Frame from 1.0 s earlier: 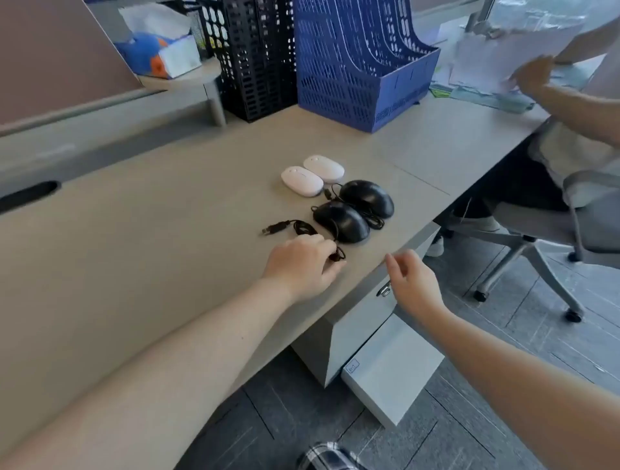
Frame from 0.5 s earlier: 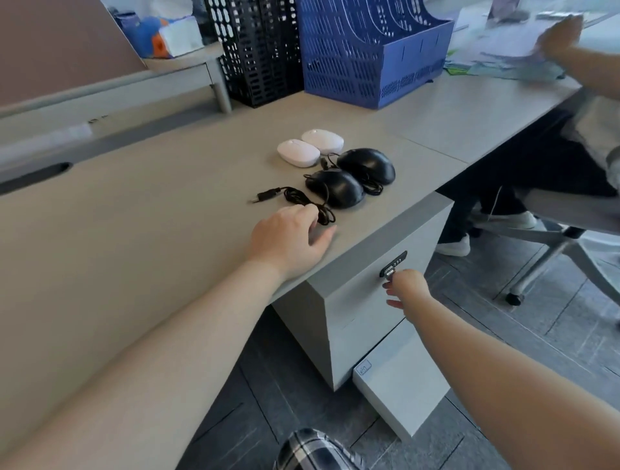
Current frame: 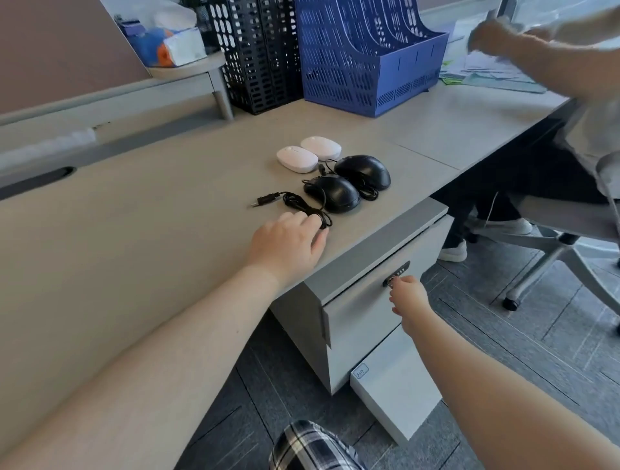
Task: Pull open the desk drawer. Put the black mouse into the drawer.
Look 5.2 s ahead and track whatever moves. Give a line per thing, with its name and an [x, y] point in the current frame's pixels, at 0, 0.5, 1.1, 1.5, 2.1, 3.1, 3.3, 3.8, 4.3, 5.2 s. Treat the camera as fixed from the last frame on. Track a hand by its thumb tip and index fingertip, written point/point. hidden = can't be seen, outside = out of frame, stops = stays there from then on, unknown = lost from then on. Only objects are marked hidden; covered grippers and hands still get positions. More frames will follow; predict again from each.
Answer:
grey desk drawer: [380, 289] [396, 307] [444, 350] [441, 341] stops
black wired mouse: [332, 193] [332, 193] [332, 193] [332, 193] [342, 195] [365, 191] [413, 223] [412, 307] [372, 308] [391, 321]
black wired mouse: [363, 172] [363, 172] [363, 172] [363, 172] [359, 171] [406, 170] [451, 199] [475, 283] [415, 287] [419, 293]
left hand: [323, 232]/[305, 243] [326, 241]/[313, 236] [328, 246]/[304, 259] [324, 233]/[310, 229] [356, 212]/[337, 163] [354, 212]/[362, 185] [396, 244]/[410, 216] [436, 318]/[449, 294] [381, 316]/[389, 295] [395, 290]/[393, 280]
right hand: [397, 283]/[388, 283] [415, 267]/[420, 280] [498, 316]/[507, 327] [459, 266]/[471, 294] [356, 184]/[367, 144] [415, 188]/[415, 149] [464, 221]/[461, 180] [488, 302]/[477, 278] [425, 298]/[419, 269] [423, 253]/[423, 240]

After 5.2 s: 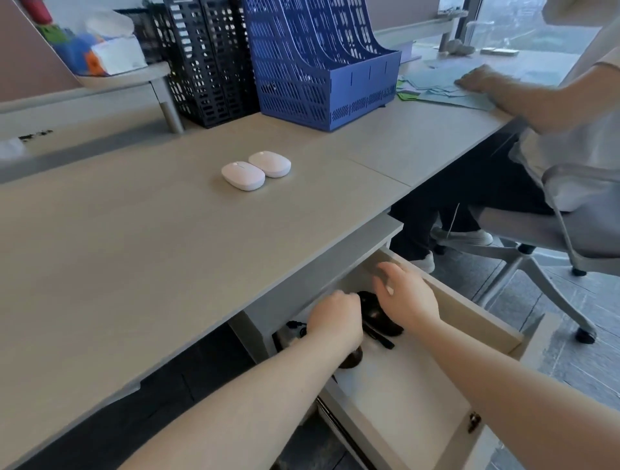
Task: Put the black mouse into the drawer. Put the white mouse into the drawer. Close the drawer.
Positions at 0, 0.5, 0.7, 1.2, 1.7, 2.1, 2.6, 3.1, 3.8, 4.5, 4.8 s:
grey desk drawer: [412, 383] [412, 383] [412, 383] [412, 383] [412, 383] [412, 383] [412, 383] [412, 383] [429, 400] [362, 342] [347, 323]
black wired mouse: [347, 351] [336, 337] [336, 337] [336, 337] [336, 337] [336, 337] [336, 337] [336, 337] [336, 337] hidden hidden
white wireless mouse: [243, 175] [243, 175] [243, 175] [250, 176] [291, 212] [378, 280] [384, 376] [381, 373] [312, 320] stops
white wireless mouse: [270, 164] [270, 164] [270, 164] [268, 161] [312, 191] [404, 273] [421, 360] [416, 364] [341, 303] stops
left hand: [348, 317]/[347, 305] [278, 186]/[258, 170] [264, 200]/[229, 175] [271, 184]/[237, 157] [319, 222]/[271, 185] [396, 309]/[365, 244] [428, 410]/[390, 353] [427, 426]/[382, 359] [406, 325]/[387, 307] [282, 215]/[268, 200] [262, 216]/[246, 193]
right hand: [377, 275]/[377, 261] [298, 183]/[306, 164] [281, 178]/[293, 162] [261, 167]/[278, 142] [318, 206]/[328, 189] [419, 302]/[427, 278] [432, 396]/[435, 350] [424, 399]/[427, 352] [499, 327]/[530, 310] [431, 283]/[433, 281] [380, 297]/[383, 287]

